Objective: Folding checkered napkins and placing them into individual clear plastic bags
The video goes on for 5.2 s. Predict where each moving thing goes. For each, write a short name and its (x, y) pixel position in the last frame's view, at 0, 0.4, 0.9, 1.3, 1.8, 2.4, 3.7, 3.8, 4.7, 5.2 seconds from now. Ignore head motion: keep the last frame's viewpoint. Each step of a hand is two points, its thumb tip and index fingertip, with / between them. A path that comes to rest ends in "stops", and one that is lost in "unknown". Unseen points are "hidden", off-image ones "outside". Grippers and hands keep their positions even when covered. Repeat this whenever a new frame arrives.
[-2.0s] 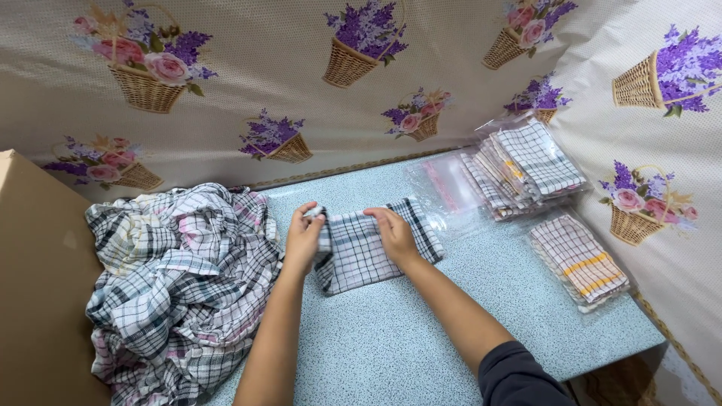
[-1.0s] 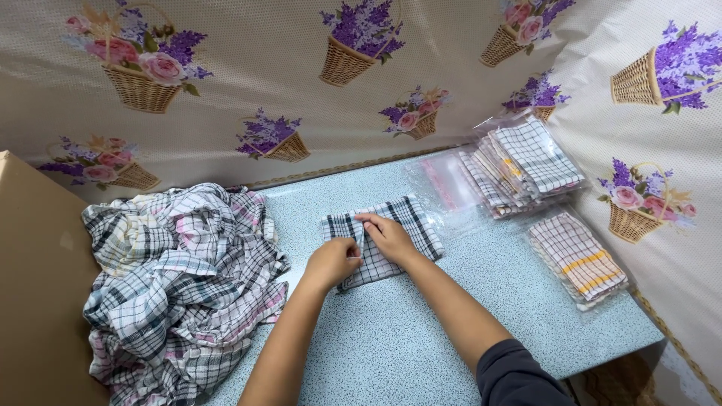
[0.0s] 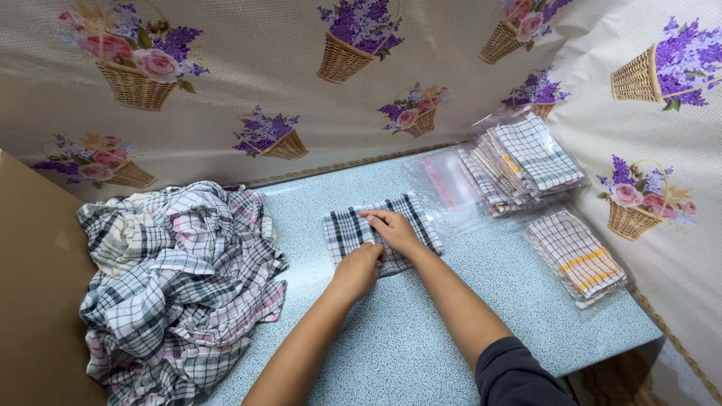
folded green-and-white checkered napkin: (381, 237) (382, 236) (383, 237) (381, 237) (381, 237) (381, 234) (341, 212) (342, 210) (363, 246) (365, 244)
left hand: (371, 269)/(380, 265) (378, 269)/(388, 264) (364, 256)/(358, 230) (365, 266)/(348, 225) (366, 262)/(339, 218) (365, 258)/(345, 220) (325, 267)/(323, 234) (319, 263)/(322, 235) (339, 243)/(338, 241) (340, 241)/(336, 240)
right hand: (370, 217)/(359, 213) (370, 222)/(362, 214) (371, 230)/(364, 215) (370, 229)/(363, 213) (369, 229)/(363, 208) (351, 266)/(354, 223) (358, 239)/(355, 241) (363, 232)/(358, 235) (370, 232)/(372, 223) (383, 223)/(376, 203)

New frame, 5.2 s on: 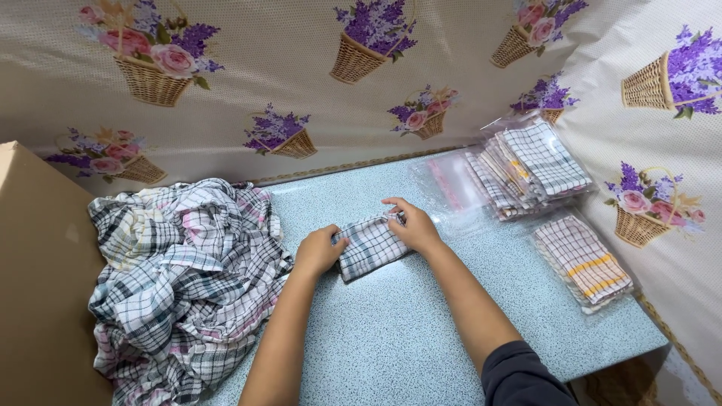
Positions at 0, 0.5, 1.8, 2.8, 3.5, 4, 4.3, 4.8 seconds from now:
folded green-and-white checkered napkin: (372, 245) (372, 246) (369, 243) (367, 237) (363, 234) (363, 229) (358, 229) (356, 229)
left hand: (347, 241)/(343, 240) (343, 234)/(343, 241) (341, 241)/(336, 233) (334, 234)/(329, 220) (332, 221)/(325, 208) (352, 237)/(345, 220) (351, 238)/(345, 220) (354, 236)/(333, 216)
right hand: (390, 225)/(383, 204) (385, 224)/(384, 219) (388, 219)/(389, 216) (392, 215)/(394, 209) (396, 215)/(398, 212) (405, 208)/(398, 206) (364, 230)/(353, 223) (356, 236)/(371, 207)

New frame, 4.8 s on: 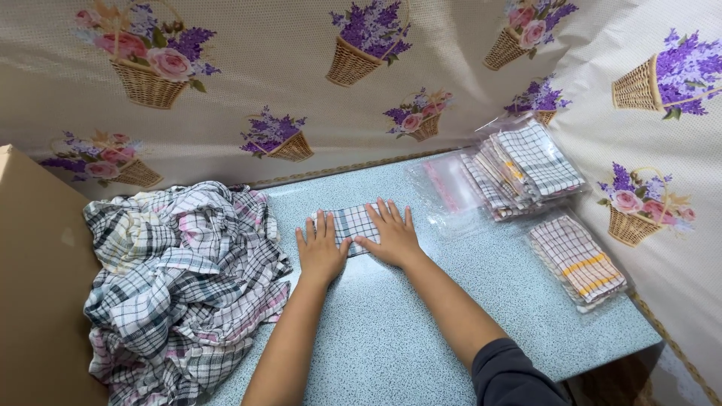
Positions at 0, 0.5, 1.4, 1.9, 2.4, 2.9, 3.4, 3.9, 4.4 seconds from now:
left hand: (351, 236)/(330, 217) (333, 237)/(317, 211) (319, 230)/(314, 221) (347, 229)/(335, 210) (340, 229)/(328, 214) (326, 234)/(324, 227) (328, 236)/(325, 231) (326, 236)/(323, 233) (321, 227)/(320, 224)
right hand: (353, 236)/(367, 207) (354, 241)/(370, 206) (353, 243)/(369, 207) (353, 246)/(369, 206) (359, 249)/(377, 204) (376, 218)/(382, 196) (384, 212)/(387, 213) (383, 213)/(386, 211) (383, 217)/(384, 207)

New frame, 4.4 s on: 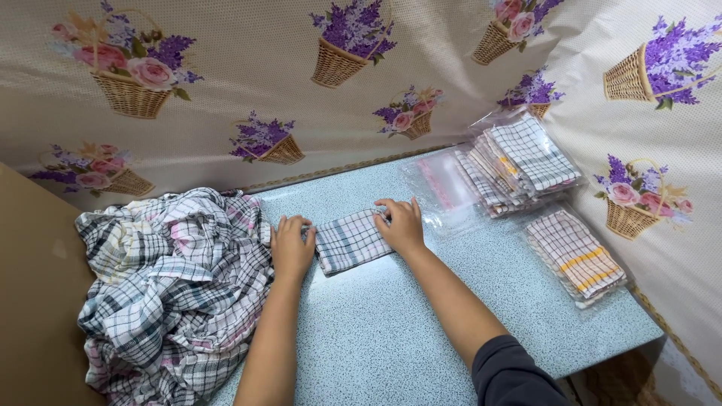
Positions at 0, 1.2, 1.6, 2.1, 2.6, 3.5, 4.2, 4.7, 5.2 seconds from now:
folded green-and-white checkered napkin: (351, 240) (348, 232) (346, 230) (344, 226) (346, 228) (342, 232) stops
clear plastic bag: hidden hidden hidden (432, 200) (423, 209) (351, 237) (354, 232) (342, 236) (293, 184)
left hand: (313, 229)/(312, 227) (335, 235)/(322, 216) (332, 233)/(313, 214) (327, 232)/(306, 213) (332, 233)/(306, 212) (321, 215)/(318, 214) (345, 244)/(346, 234) (309, 216)/(312, 211) (261, 213)/(247, 208)
right hand: (376, 217)/(377, 207) (346, 245)/(360, 209) (360, 221)/(377, 202) (408, 204)/(412, 191) (392, 203)/(388, 200) (379, 208)/(379, 200) (367, 224)/(368, 218) (372, 215)/(376, 203) (365, 224)/(363, 217)

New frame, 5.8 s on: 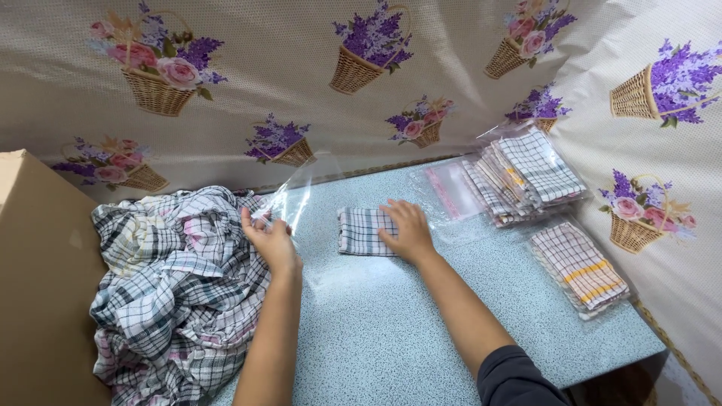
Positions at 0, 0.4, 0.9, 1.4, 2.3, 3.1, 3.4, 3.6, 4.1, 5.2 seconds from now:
folded green-and-white checkered napkin: (376, 232) (382, 241) (387, 245) (398, 239) (389, 250) (397, 252) (397, 258) (400, 260) (400, 255) (395, 246)
clear plastic bag: (305, 209) (306, 214) (318, 217) (323, 236) (325, 236) (326, 236) (326, 237) (326, 237) (326, 236) (329, 232)
left hand: (284, 225)/(246, 210) (294, 235)/(245, 222) (325, 230)/(322, 207) (338, 256)/(334, 242) (340, 249)/(332, 232) (347, 251)/(344, 249) (344, 244)/(341, 245) (342, 241)/(340, 243) (344, 247)/(342, 247) (362, 266)/(353, 235)
right hand: (376, 229)/(379, 210) (375, 230)/(389, 216) (381, 234)/(391, 226) (394, 219)/(398, 212) (365, 261)/(364, 257) (371, 262)/(362, 240) (372, 272)/(364, 257) (374, 274)/(368, 259) (364, 256)/(365, 242) (399, 224)/(404, 229)

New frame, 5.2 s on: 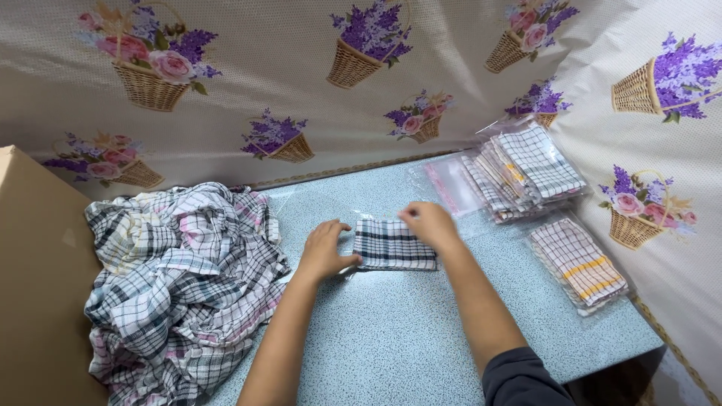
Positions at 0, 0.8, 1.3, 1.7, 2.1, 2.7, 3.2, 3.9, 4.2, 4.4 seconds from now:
folded green-and-white checkered napkin: (395, 244) (391, 230) (391, 229) stops
left hand: (361, 263)/(352, 233) (351, 247)/(345, 225) (354, 243)/(347, 227) (353, 242)/(346, 221) (355, 242)/(364, 233) (352, 245)/(356, 226) (350, 242)/(347, 240) (350, 239)/(349, 242) (355, 246)/(352, 243) (353, 250)/(348, 242)
right hand: (398, 221)/(403, 226) (412, 250)/(412, 242) (417, 258)/(411, 249) (418, 254)/(417, 250) (373, 222)/(369, 211) (382, 234)/(391, 204) (358, 244)/(357, 220) (356, 241)/(357, 228) (357, 238)/(357, 222) (357, 237)/(357, 221)

